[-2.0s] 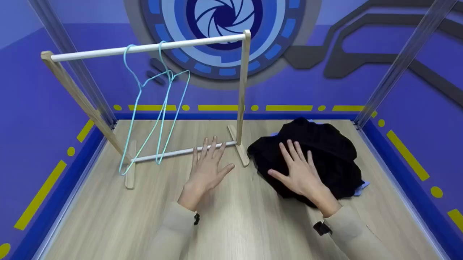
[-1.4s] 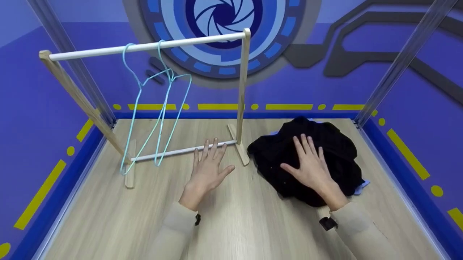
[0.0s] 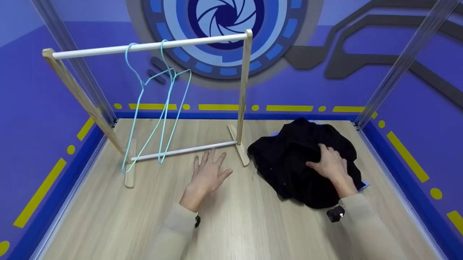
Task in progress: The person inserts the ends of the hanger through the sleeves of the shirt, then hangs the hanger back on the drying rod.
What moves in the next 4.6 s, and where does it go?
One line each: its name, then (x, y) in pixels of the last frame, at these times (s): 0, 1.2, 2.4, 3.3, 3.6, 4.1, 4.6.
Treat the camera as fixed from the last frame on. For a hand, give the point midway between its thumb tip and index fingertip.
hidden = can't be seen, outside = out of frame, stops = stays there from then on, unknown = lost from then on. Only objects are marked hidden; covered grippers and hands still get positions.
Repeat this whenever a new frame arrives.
black button-up shirt: (305, 162) (304, 163) (302, 163) (296, 164) (290, 166) (284, 171) (282, 172)
left hand: (231, 164) (231, 168) (233, 173) (238, 173) (241, 171) (244, 173) (248, 183)
right hand: (315, 155) (310, 159) (301, 161) (291, 161) (282, 164) (268, 174) (267, 176)

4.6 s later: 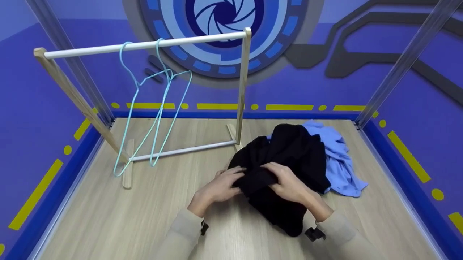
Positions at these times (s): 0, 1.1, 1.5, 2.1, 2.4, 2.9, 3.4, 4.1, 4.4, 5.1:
black button-up shirt: (281, 173) (278, 176) (275, 176) (267, 181) (262, 185) (255, 192) (253, 196) stops
left hand: (247, 184) (245, 184) (245, 178) (244, 172) (243, 171) (244, 172) (239, 173) stops
right hand: (266, 177) (278, 175) (281, 175) (273, 174) (266, 177) (260, 187) (262, 174) (266, 186) (267, 185) (273, 174)

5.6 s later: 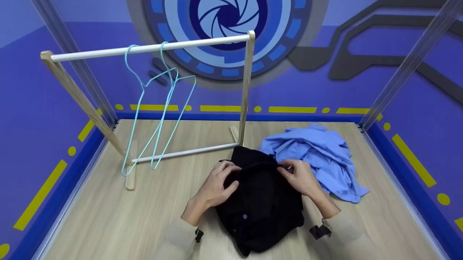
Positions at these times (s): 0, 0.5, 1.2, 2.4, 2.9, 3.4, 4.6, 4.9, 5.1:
black button-up shirt: (260, 198) (258, 196) (255, 192) (257, 184) (258, 182) (263, 180) (263, 174) stops
left hand: (242, 178) (243, 175) (235, 165) (232, 160) (230, 159) (234, 165) (208, 167) (205, 164) (205, 162)
right hand: (279, 169) (282, 163) (283, 171) (290, 154) (291, 150) (295, 144) (307, 135) stops

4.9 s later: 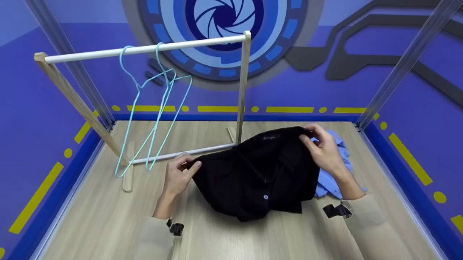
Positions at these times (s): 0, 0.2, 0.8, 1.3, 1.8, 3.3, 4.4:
black button-up shirt: (258, 175) (257, 174) (251, 175) (252, 182) (249, 186) (246, 188) (242, 183)
left hand: (202, 165) (202, 163) (190, 154) (201, 157) (228, 162) (218, 152) (204, 145)
right hand: (302, 137) (302, 137) (297, 140) (290, 144) (284, 149) (280, 165) (301, 178)

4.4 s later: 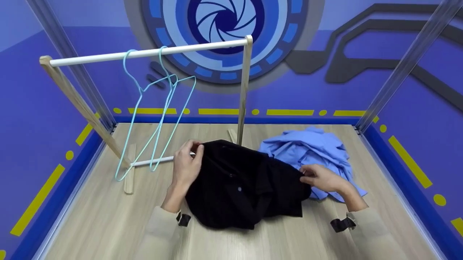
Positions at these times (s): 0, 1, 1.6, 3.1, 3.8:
black button-up shirt: (243, 186) (247, 179) (248, 183) (249, 188) (251, 191)
left hand: (206, 148) (202, 149) (208, 149) (223, 155) (228, 167)
right hand: (302, 180) (314, 143) (306, 155) (279, 155) (283, 152)

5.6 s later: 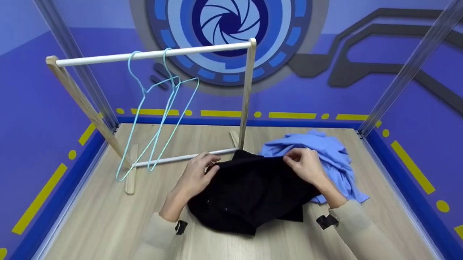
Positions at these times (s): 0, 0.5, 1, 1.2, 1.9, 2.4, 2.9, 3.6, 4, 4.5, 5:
turquoise wire hanger: (145, 95) (145, 95) (145, 95) (145, 95) (145, 95) (146, 93) (146, 93) (139, 92) (134, 92) (134, 97) (138, 109)
left hand: (223, 165) (227, 172) (196, 159) (175, 151) (133, 140) (136, 142) (136, 144) (129, 144) (125, 146) (124, 152) (126, 160)

